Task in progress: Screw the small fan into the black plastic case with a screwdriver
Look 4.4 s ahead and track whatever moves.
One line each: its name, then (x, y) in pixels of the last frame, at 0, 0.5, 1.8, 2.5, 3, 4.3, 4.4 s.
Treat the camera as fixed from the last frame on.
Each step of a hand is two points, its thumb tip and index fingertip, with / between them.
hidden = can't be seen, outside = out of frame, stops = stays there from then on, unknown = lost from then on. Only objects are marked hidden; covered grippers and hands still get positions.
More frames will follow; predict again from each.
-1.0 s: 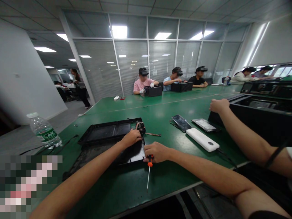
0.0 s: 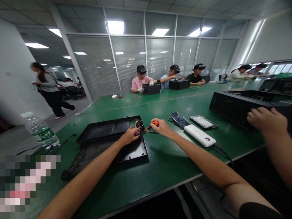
orange and black screwdriver: (149, 128) (148, 128) (146, 128) (141, 126) (152, 116) hidden hidden
black plastic case with wire bundle: (111, 130) (111, 130) (111, 130) (111, 130) (111, 130) (102, 136) (101, 138)
left hand: (139, 136)/(141, 133) (139, 136)/(142, 133) (139, 136)/(142, 135) (139, 137)/(141, 131) (139, 137)/(140, 135) (115, 146)/(114, 146) (114, 149)/(113, 148)
right hand: (151, 125)/(151, 125) (151, 124)/(152, 125) (148, 123)/(149, 123) (139, 123)/(142, 120) (159, 118)/(158, 118) (142, 132)/(139, 130) (145, 131)/(142, 129)

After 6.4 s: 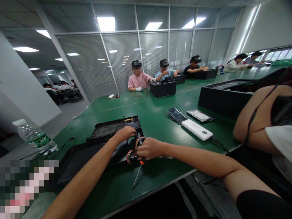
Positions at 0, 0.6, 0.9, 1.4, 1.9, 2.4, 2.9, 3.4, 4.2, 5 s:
orange and black screwdriver: (142, 163) (142, 163) (142, 163) (141, 129) (145, 127) (142, 126) (141, 125) (140, 126) (136, 125) (138, 172)
left hand: (136, 134)/(136, 134) (136, 134)/(139, 134) (136, 134)/(139, 134) (136, 134)/(137, 134) (135, 134)/(137, 134) (135, 134)/(137, 134) (135, 134)/(136, 133) (134, 134)/(136, 134) (134, 134)/(136, 133) (116, 136)/(117, 136)
right hand: (140, 160)/(141, 155) (140, 161)/(141, 155) (140, 161)/(141, 155) (147, 136)/(143, 129) (150, 123)/(150, 121) (145, 124)/(145, 123) (144, 124)/(143, 123) (140, 123)/(143, 121) (134, 119)/(141, 118) (141, 169)/(144, 162)

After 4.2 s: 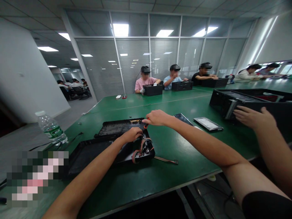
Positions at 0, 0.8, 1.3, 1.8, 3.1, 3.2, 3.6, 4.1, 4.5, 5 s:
orange and black screwdriver: (146, 127) (145, 172) (138, 140) (157, 145) (148, 158) (148, 159) (148, 160) (148, 159) (146, 153) (150, 124)
black plastic case with wire bundle: (114, 151) (117, 152) (114, 141) (114, 131) stops
shallow black plastic case panel: (121, 127) (123, 127) (115, 122) (110, 156) stops
left hand: (142, 134)/(143, 134) (124, 135)/(124, 135) (117, 131)/(115, 131) (114, 172)/(111, 175) (142, 139)/(141, 142) stops
right hand: (144, 120)/(150, 120) (147, 169)/(150, 163) (139, 142)/(141, 136) (160, 143)/(161, 138) (148, 166)/(148, 155) (149, 166)/(148, 155) (148, 165)/(148, 155) (148, 165)/(148, 155) (149, 160)/(148, 151) (157, 128)/(155, 128)

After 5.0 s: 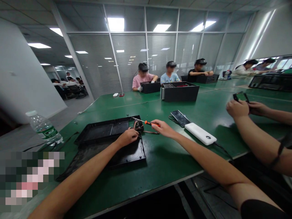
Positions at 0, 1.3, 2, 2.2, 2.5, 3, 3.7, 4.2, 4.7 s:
orange and black screwdriver: (146, 122) (147, 128) (140, 127) (145, 122) (152, 128) (148, 169) (141, 145) (161, 128) (151, 162)
black plastic case with wire bundle: (110, 130) (110, 130) (110, 130) (110, 130) (110, 130) (109, 131) (108, 130) (106, 154) (112, 149)
shallow black plastic case panel: (105, 155) (105, 155) (105, 155) (104, 155) (104, 155) (111, 158) (117, 145) (117, 125) (117, 125)
left hand: (138, 137)/(138, 139) (138, 138)/(141, 133) (138, 138)/(141, 131) (138, 135)/(139, 127) (133, 149)/(135, 147) (126, 137)/(126, 135) (124, 130)/(124, 127) (124, 166)/(124, 163) (115, 143)/(119, 139)
right hand: (153, 126)/(151, 126) (147, 126)/(149, 125) (136, 124)/(141, 122) (151, 119)/(149, 118) (159, 134)/(155, 126) (150, 165)/(152, 161) (145, 145)/(145, 143) (163, 126)/(159, 124) (147, 161)/(147, 153)

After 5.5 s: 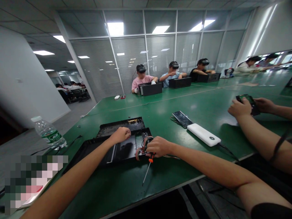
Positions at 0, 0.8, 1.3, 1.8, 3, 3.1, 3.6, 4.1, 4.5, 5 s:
orange and black screwdriver: (151, 161) (150, 161) (150, 161) (153, 158) (150, 127) (149, 127) (142, 125) (146, 126) (152, 126) (142, 167)
left hand: (130, 136)/(130, 138) (145, 132)/(144, 132) (145, 133)/(144, 133) (144, 134)/(144, 134) (145, 134)/(144, 133) (145, 134)/(144, 133) (144, 134)/(143, 133) (144, 134)/(143, 133) (136, 134)/(135, 134) (118, 135)/(120, 134)
right hand: (148, 157)/(149, 153) (148, 156)/(148, 153) (147, 157)/(148, 153) (149, 155)/(145, 147) (154, 122)/(155, 124) (150, 120)/(155, 122) (138, 120)/(140, 116) (142, 120)/(150, 119) (161, 129)/(159, 126) (143, 163)/(143, 157)

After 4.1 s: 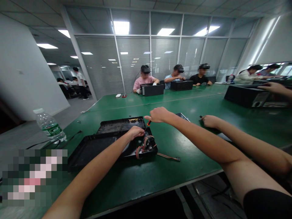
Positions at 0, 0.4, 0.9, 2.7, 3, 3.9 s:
orange and black screwdriver: (148, 125) (155, 125) (143, 164) (152, 163) (153, 160) (152, 159)
black plastic case with wire bundle: (115, 147) (115, 148) (116, 147) (115, 128) stops
shallow black plastic case panel: (120, 125) (120, 125) (122, 125) (113, 152) stops
left hand: (145, 132)/(145, 132) (137, 132)/(137, 132) (120, 132)/(122, 131) (135, 139)/(135, 140) (138, 134)/(139, 136) (142, 133)/(143, 134)
right hand: (146, 119)/(153, 118) (164, 128)/(162, 125) (144, 161)/(144, 155) (146, 159)/(146, 153) (148, 157)/(147, 151) (147, 156)/(147, 151)

